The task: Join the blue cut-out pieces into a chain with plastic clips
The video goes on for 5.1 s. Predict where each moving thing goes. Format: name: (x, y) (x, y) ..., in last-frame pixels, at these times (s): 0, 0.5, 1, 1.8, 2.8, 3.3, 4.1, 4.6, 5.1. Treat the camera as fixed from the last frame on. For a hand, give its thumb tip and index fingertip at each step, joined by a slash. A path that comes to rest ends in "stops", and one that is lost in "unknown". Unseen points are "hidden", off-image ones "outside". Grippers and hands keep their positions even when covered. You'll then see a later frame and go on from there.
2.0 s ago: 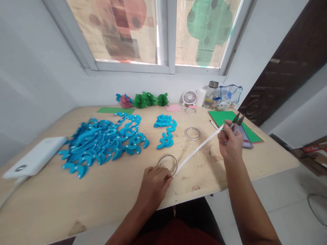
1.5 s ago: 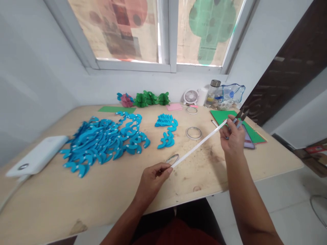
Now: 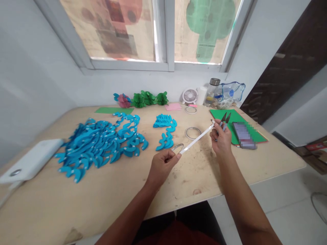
thread snips with blue-grey handles: (223, 123) (222, 124) (215, 125) (213, 124) (211, 126) (208, 127) (206, 128) (197, 133) (194, 136)
thin roll of white tape: (177, 150) (179, 148) (178, 147) (180, 142) (180, 141) (181, 140) (179, 139) (175, 134) (177, 135)
left hand: (180, 156)/(175, 164) (181, 156)/(183, 158) (180, 155)/(184, 154) (184, 150)/(185, 149) (183, 147)/(184, 148) (184, 147)/(182, 149) (182, 147)/(183, 148) (178, 145)/(179, 143) (179, 145)/(179, 144)
right hand: (214, 123)/(216, 122) (212, 124)/(215, 122) (206, 126)/(207, 124) (204, 126)/(205, 123) (205, 127)/(205, 122) (201, 128)/(201, 125) (202, 128)/(201, 124) (198, 128)/(190, 136) (195, 131)/(188, 141)

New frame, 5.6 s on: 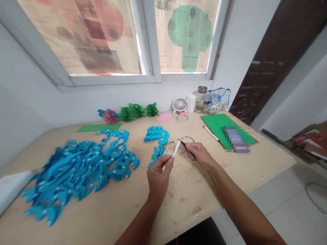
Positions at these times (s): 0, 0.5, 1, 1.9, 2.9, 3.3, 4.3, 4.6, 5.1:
right hand: (186, 143)/(183, 154) (186, 144)/(181, 153) (183, 146)/(181, 155) (182, 149)/(181, 156) (181, 150)/(182, 155) (180, 151)/(180, 156) (179, 152)/(180, 155) (179, 152)/(182, 156) (178, 155)/(180, 158)

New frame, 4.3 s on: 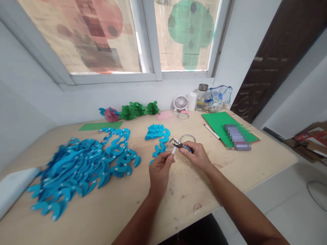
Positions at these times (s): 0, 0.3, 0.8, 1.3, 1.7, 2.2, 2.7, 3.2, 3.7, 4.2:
thread snips with blue-grey handles: (184, 147) (184, 147) (182, 149) (183, 149) (183, 148) (185, 148) (199, 135) (194, 137) (181, 149) (177, 154)
thin roll of white tape: (172, 146) (170, 145) (169, 145) (169, 146) (169, 146) (169, 145) (179, 144) (185, 145) stops
left hand: (173, 156)/(174, 155) (171, 156)/(170, 154) (170, 156)/(170, 152) (171, 156)/(170, 154) (172, 156)/(171, 151) (172, 154)/(170, 144) (184, 149)/(189, 143) (192, 157)/(198, 152) (166, 148)/(166, 146) (167, 150)/(167, 150)
right hand: (180, 150)/(181, 153) (180, 150)/(182, 154) (178, 153)/(180, 156) (178, 152)/(181, 156) (179, 151)/(181, 154) (181, 149)/(183, 154) (195, 137)/(195, 137) (191, 139)/(192, 139) (178, 152)/(180, 149) (174, 158)/(177, 155)

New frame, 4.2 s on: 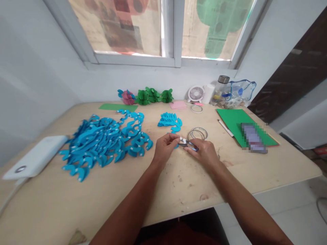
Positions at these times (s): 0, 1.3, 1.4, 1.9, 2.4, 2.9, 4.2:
thread snips with blue-grey handles: (189, 144) (189, 145) (189, 145) (188, 146) (190, 144) (200, 137) (207, 147)
left hand: (181, 139)/(180, 139) (177, 137)/(176, 137) (177, 136)/(175, 135) (180, 141)/(178, 136) (175, 138)/(169, 132) (173, 137)/(169, 133) (184, 144)/(183, 138)
right hand: (186, 148)/(188, 146) (186, 148)/(189, 148) (186, 148)/(189, 148) (185, 150)/(189, 149) (187, 148)/(190, 147) (198, 139)/(201, 139) (187, 146)/(187, 147)

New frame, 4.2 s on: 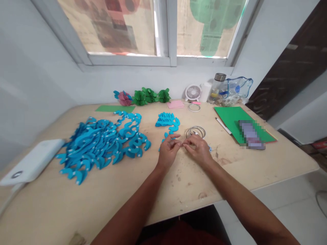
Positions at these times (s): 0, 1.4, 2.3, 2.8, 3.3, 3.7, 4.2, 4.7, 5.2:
blue crescent cut-out piece: hidden (165, 137) (178, 139) (176, 138) (173, 141) (174, 142) (175, 143) (174, 143) (173, 139)
left hand: (182, 143)/(180, 137) (166, 143)/(163, 131) (181, 147)/(178, 130) (174, 140)/(167, 128) (172, 139)/(164, 128) (173, 139)/(166, 128) (174, 140)/(168, 130) (173, 139)/(168, 129) (170, 141)/(166, 127)
right hand: (185, 145)/(185, 147) (184, 145)/(185, 147) (181, 131)/(182, 134) (179, 135)/(181, 137) (175, 138)/(177, 140) (176, 138)/(177, 140) (177, 138)/(178, 140) (177, 138)/(178, 141) (179, 137)/(180, 139)

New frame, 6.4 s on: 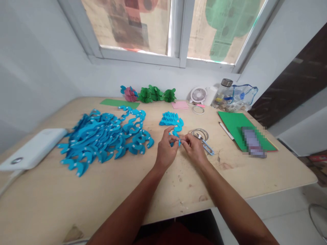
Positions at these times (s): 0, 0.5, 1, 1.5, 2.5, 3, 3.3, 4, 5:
blue crescent cut-out piece: (178, 141) (178, 141) (178, 141) (178, 142) (178, 143) (178, 143) (178, 143) (187, 139) (182, 137)
left hand: (177, 142)/(178, 133) (179, 142)/(176, 128) (178, 141)/(173, 129) (178, 141)/(170, 128) (178, 140)/(173, 129) (179, 141)/(171, 129) (178, 140)/(172, 129) (185, 143)/(183, 134) (181, 140)/(177, 130)
right hand: (182, 142)/(183, 145) (182, 142)/(183, 145) (183, 142)/(181, 144) (182, 140)/(182, 141) (180, 141)/(183, 142) (180, 141)/(183, 143) (180, 141)/(183, 143) (191, 133)/(190, 137) (187, 136)/(188, 139)

